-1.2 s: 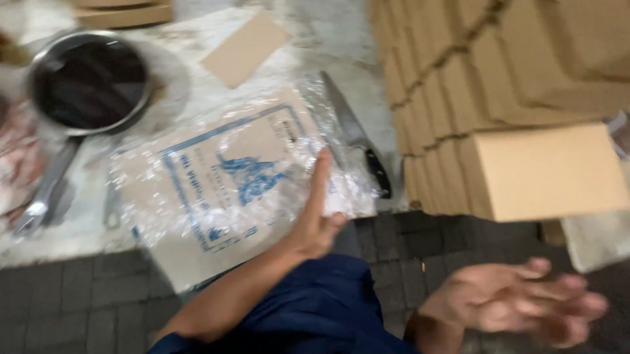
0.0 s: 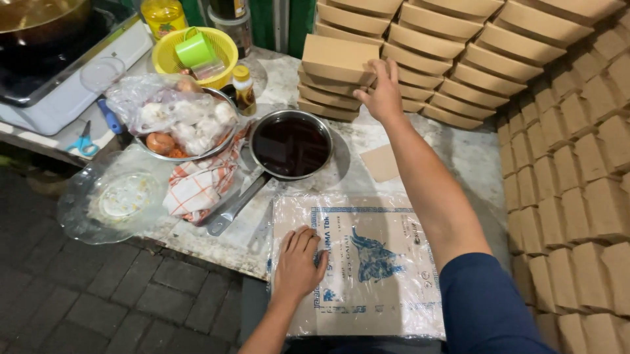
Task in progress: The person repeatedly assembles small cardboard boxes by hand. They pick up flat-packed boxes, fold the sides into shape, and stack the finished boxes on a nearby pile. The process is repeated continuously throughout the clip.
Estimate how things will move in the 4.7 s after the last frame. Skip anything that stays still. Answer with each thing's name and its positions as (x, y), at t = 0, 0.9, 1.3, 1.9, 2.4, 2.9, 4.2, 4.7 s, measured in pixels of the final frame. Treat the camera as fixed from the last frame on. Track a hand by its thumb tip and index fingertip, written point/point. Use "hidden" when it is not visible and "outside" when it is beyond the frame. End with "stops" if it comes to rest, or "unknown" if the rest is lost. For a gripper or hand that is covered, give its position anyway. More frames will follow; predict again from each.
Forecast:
brown cardboard food box: (340, 61) (380, 262) (391, 265) (369, 266) (367, 263) (373, 258) (370, 260) (367, 262)
tan paper liner sheet: (381, 162) (381, 162) (381, 162) (381, 162) (394, 155) (432, 171) (380, 290) (371, 294)
left hand: (325, 252)/(320, 238) (355, 290)/(359, 259) (377, 304)/(377, 269) (321, 215)/(324, 225) (318, 249)/(307, 237) (347, 249)/(337, 229) (357, 310)/(359, 307) (355, 326)/(351, 312)
right hand: (356, 93)/(366, 69) (409, 286)/(412, 258) (408, 284)/(445, 249) (422, 301)/(420, 265) (373, 185)/(376, 175) (476, 176)/(462, 173) (417, 296)/(431, 269) (407, 301)/(402, 285)

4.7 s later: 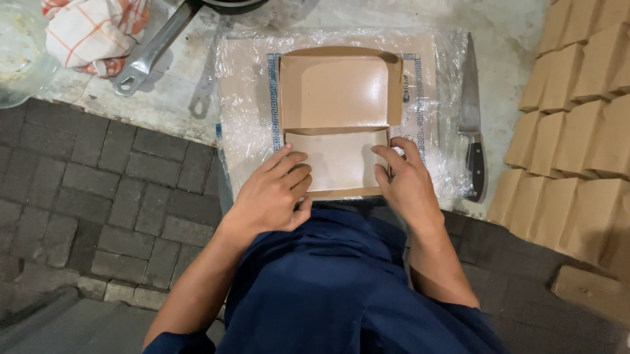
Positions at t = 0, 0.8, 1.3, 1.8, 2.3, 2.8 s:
brown cardboard food box: (338, 124) (340, 128) (340, 127) (336, 129) (340, 117) (366, 145)
tan paper liner sheet: (336, 160) (335, 162) (333, 162) (332, 164) (338, 160) (371, 165)
left hand: (313, 194)/(310, 179) (284, 171)/(288, 141) (280, 171)/(285, 142) (281, 173)/(285, 154) (300, 116)/(259, 84) (314, 171)/(322, 130)
right hand: (380, 166)/(376, 149) (370, 185)/(376, 148) (368, 186)/(376, 145) (368, 187)/(374, 145) (369, 189)/(403, 136) (415, 155)/(424, 130)

